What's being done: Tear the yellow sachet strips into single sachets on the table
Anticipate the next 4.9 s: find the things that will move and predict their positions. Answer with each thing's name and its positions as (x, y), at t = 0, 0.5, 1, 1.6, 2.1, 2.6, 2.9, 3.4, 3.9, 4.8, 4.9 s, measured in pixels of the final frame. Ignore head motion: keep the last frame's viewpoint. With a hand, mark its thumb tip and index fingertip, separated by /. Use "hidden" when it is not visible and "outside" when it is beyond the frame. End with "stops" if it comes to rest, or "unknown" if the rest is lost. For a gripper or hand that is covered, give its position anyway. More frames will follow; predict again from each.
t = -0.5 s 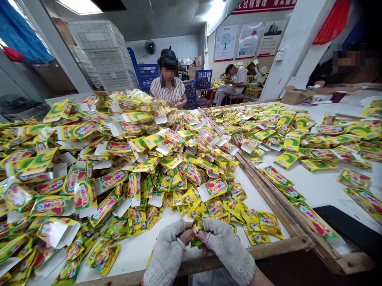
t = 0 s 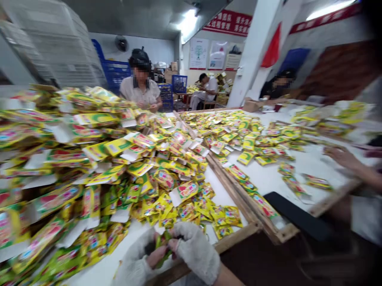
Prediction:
yellow-green printed carton: (185, 191) (185, 191) (185, 191) (185, 191) (185, 191) (185, 191) (187, 190) (195, 210) (169, 231) (172, 241) (177, 241)
green sachet: (162, 243) (163, 250) (173, 243) (166, 231) (164, 232) (167, 225) (194, 209) (191, 210) (189, 211) hidden hidden
yellow sachet: hidden hidden (191, 218) (185, 226) (180, 228) (181, 220) (206, 207) (203, 207) (200, 207) (184, 229) hidden
left hand: (170, 242)/(168, 237) (169, 247)/(162, 248) (176, 241)/(173, 238) (172, 226)/(171, 221) (171, 232)/(168, 228) (174, 227)/(166, 222) (189, 207)/(189, 203) (197, 243)/(189, 206) (159, 248)/(161, 218) (155, 263)/(164, 228) (156, 262)/(166, 227)
right hand: (170, 243)/(169, 246) (174, 246)/(176, 253) (203, 219)/(194, 215) (185, 225)/(186, 224) (179, 226)/(182, 225) (175, 221)/(180, 216) (200, 206)/(198, 201) unknown

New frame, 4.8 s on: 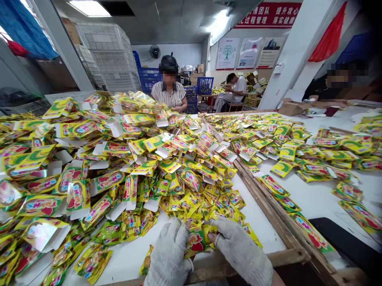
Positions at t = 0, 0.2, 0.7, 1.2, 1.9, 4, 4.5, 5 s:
yellow-green printed carton: (195, 241) (199, 242) (196, 243) (280, 163) hidden hidden hidden hidden
bunch of green and yellow sachets: hidden hidden hidden hidden (149, 237) hidden (205, 242) (205, 271)
yellow-green printed carton: hidden hidden hidden hidden hidden (178, 236) (173, 268) outside
left hand: (179, 258)/(188, 226) (180, 257)/(190, 226) (198, 255)/(191, 230) (111, 229)/(118, 221) (149, 234)/(143, 227) (165, 239)/(178, 215) outside/(165, 252) outside
right hand: (212, 234)/(207, 234) (211, 235)/(207, 241) (204, 244)/(202, 253) (270, 195)/(240, 191) (199, 208)/(195, 212) unknown

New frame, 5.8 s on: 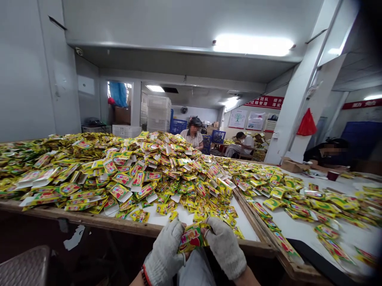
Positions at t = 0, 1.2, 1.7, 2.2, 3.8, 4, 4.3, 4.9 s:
left hand: (185, 250)/(185, 226) (193, 230)/(187, 230) (166, 198)/(167, 198) (163, 200)/(161, 198) (182, 198)/(181, 199) (182, 198)/(181, 198) (181, 200)/(179, 200) (159, 193)/(157, 189)
right hand: (206, 228)/(203, 228) (194, 237)/(194, 242) unknown

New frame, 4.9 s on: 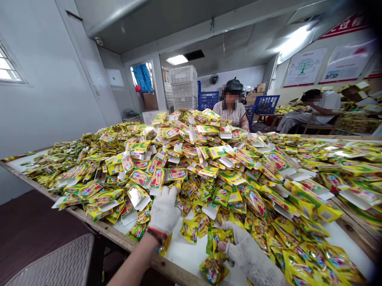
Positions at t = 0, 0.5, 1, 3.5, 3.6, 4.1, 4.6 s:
bunch of yellow sachets: (220, 241) (222, 237) (238, 252) hidden hidden hidden hidden
yellow-green printed carton: hidden (183, 221) (219, 250) hidden hidden hidden hidden
left hand: (183, 205)/(179, 196) (168, 229)/(181, 205) (207, 265)/(213, 232) unknown
right hand: (217, 241)/(218, 231) (221, 229)/(222, 222) (235, 247)/(231, 239) (224, 202)/(217, 190) (228, 207)/(220, 197) (225, 215)/(228, 219) (224, 220)/(229, 221)

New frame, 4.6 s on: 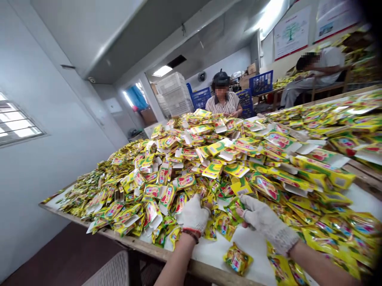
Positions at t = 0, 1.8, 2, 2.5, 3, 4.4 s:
bunch of yellow sachets: (236, 210) (232, 220) (232, 222) (232, 220) hidden hidden
yellow-green printed carton: hidden (207, 219) (213, 222) (222, 228) (225, 229) outside
left hand: (207, 205)/(203, 203) (214, 226)/(200, 201) (220, 240)/(210, 213) (219, 240)/(216, 215) (218, 241)/(216, 215) (196, 203)/(197, 206)
right hand: (233, 211)/(239, 211) (229, 216)/(224, 211) (227, 217)/(222, 209) (232, 222)/(227, 216) (240, 223)/(245, 229) (325, 177)/(319, 182)

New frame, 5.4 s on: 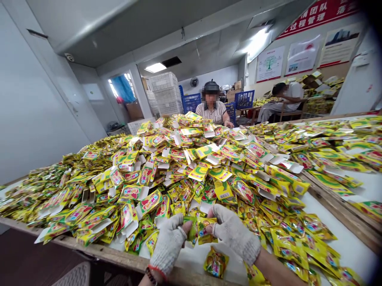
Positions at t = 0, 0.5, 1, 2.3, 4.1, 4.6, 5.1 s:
yellow-green printed carton: (149, 203) (149, 203) (170, 204) (202, 230) hidden hidden hidden
bunch of yellow sachets: hidden hidden hidden hidden hidden (211, 227) (200, 221)
left hand: (193, 220)/(186, 230) (195, 218)/(192, 224) (169, 194)/(164, 195) (203, 239)/(199, 222) (145, 219)/(150, 216) (189, 212)/(189, 212) (198, 218)/(198, 218)
right hand: (208, 227)/(210, 221) (204, 224)/(198, 215) (201, 227)/(194, 211) (209, 225)/(212, 230) unknown

